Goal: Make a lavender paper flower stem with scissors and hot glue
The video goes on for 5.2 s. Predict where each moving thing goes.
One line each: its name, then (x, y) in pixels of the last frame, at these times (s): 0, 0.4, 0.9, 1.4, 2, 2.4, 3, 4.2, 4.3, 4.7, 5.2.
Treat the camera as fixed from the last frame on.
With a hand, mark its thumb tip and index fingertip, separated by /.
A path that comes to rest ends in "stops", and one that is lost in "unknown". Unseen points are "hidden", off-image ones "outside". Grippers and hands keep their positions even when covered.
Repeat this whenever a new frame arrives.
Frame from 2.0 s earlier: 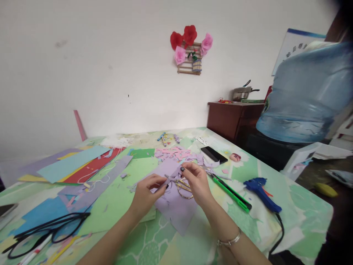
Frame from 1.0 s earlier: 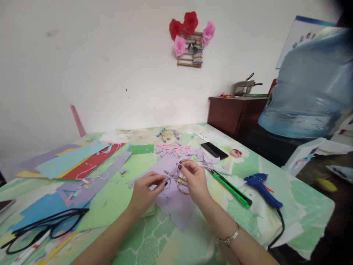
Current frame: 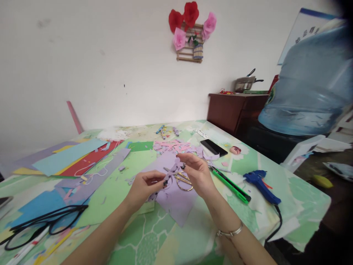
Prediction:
lavender paper flower stem: (168, 176) (169, 176) (168, 176) (168, 176) (168, 176) (167, 176) (159, 178) (129, 163) (129, 161) (127, 162) (148, 170)
left hand: (167, 182)/(167, 179) (168, 183)/(168, 180) (168, 183)/(168, 180) (167, 183)/(168, 180) (167, 182)/(168, 180) (166, 181)/(167, 178) (159, 178)/(160, 175) (130, 162)/(130, 157) (131, 161)/(130, 156) (128, 159)/(129, 155) (152, 171)/(151, 168)
right hand: (182, 168)/(181, 156) (182, 168)/(179, 159) (184, 167)/(178, 161) (183, 168)/(178, 164) (181, 169)/(179, 167) (184, 170)/(181, 158) (189, 166)/(187, 157) (164, 185)/(159, 185) (156, 185)/(150, 186) (140, 190)/(136, 188) (165, 163)/(164, 161)

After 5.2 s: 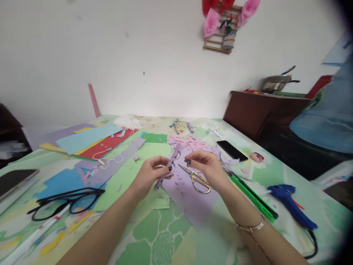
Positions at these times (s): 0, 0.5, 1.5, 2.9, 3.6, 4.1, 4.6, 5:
lavender paper flower stem: (168, 166) (181, 175) (183, 181) (176, 180) (172, 181) (177, 194) (179, 197) (188, 186)
blue hot glue gun: (289, 202) (289, 202) (289, 202) (289, 202) (289, 202) (288, 200) (325, 207) (252, 190)
left hand: (173, 169)/(172, 165) (181, 176)/(188, 171) (185, 173)/(189, 173) (182, 169)/(182, 184) (178, 167)/(182, 173) (180, 176)/(187, 181) (183, 181)/(191, 187) (191, 184)/(190, 196)
right hand: (188, 163)/(187, 160) (197, 164)/(197, 160) (192, 172)/(197, 166) (183, 172)/(188, 172) (251, 177)/(252, 175) (287, 204)/(308, 206) (305, 208)/(318, 211) (224, 196)/(233, 195)

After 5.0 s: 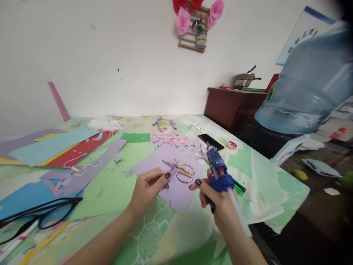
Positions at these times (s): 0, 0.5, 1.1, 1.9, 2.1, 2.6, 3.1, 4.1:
lavender paper flower stem: (168, 177) (169, 180) (163, 179) (166, 182) (166, 182) (164, 185) (161, 189) (162, 190)
blue hot glue gun: (218, 169) (201, 168) (281, 185) (198, 173) (201, 172) (205, 180) (193, 220) (188, 218)
left hand: (170, 174)/(170, 185) (172, 180)/(177, 180) (167, 170)/(168, 180) (171, 173)/(171, 183) (172, 174)/(173, 183) (169, 174)/(172, 181) (164, 177)/(166, 181) (164, 179)/(167, 184)
right hand: (197, 178)/(206, 177) (181, 179)/(189, 179) (237, 176)/(253, 178) (177, 180)/(186, 176) (179, 177)/(187, 175) (183, 182)/(187, 184) (180, 232)/(184, 224) (179, 225)/(191, 228)

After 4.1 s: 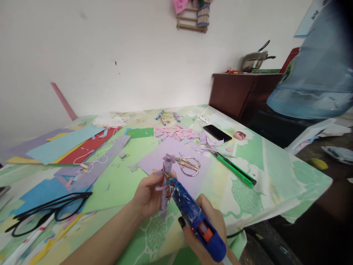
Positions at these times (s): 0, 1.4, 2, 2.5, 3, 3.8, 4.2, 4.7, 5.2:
lavender paper flower stem: (165, 185) (166, 186) (166, 186) (165, 186) (166, 183) (170, 179) stops
blue hot glue gun: (193, 215) (193, 215) (193, 215) (198, 221) (270, 171) (265, 179) stops
left hand: (167, 175)/(171, 178) (168, 174)/(170, 179) (167, 174)/(170, 178) (167, 171)/(172, 176) (167, 166)/(174, 170) (175, 169)/(177, 175) (176, 170)/(175, 179) stops
right hand: (184, 220)/(198, 223) (184, 219)/(197, 224) (184, 221)/(197, 224) (188, 224)/(197, 228) (255, 178)/(264, 178) (178, 175)/(179, 177) (180, 173)/(179, 177) stops

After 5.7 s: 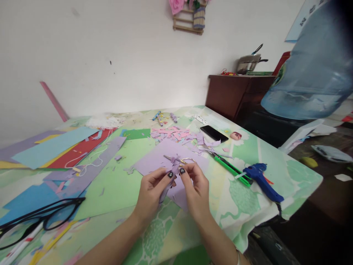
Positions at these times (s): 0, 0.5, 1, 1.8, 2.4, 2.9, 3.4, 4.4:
lavender paper flower stem: (169, 182) (170, 177) (169, 180) (169, 180) (170, 184) (172, 187) (172, 187) (162, 176)
left hand: (173, 175)/(176, 179) (174, 174)/(172, 168) (176, 175)/(171, 169) (174, 174)/(171, 169) (175, 175)/(175, 170) (179, 179)/(177, 175) (179, 180)/(174, 179) (167, 168)/(162, 160)
right hand: (183, 171)/(182, 173) (185, 172)/(184, 166) (181, 174)/(179, 167) (184, 175)/(181, 168) (182, 172)/(181, 167) (182, 172)/(183, 172) (183, 173)/(186, 176) (160, 195)/(162, 183)

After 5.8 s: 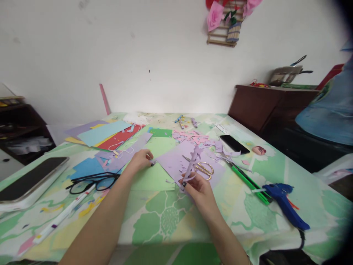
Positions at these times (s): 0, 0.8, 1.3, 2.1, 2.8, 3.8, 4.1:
lavender paper flower stem: (190, 168) (190, 168) (185, 171) (181, 173) (180, 172) (181, 172) (184, 172)
small lavender paper cutout: (154, 162) (155, 161) (172, 159) (177, 159) (176, 160) hidden hidden
left hand: (151, 165)/(153, 159) (153, 163)/(153, 162) (169, 160)/(170, 157) (176, 161)/(175, 159) (175, 160)/(174, 157) (176, 158)/(172, 154) (180, 159)/(176, 155)
right hand: (183, 182)/(183, 177) (183, 183)/(183, 178) (182, 185)/(182, 183) (180, 189)/(181, 189) (181, 188)/(183, 190) (181, 187)/(183, 189) (180, 190)/(180, 185)

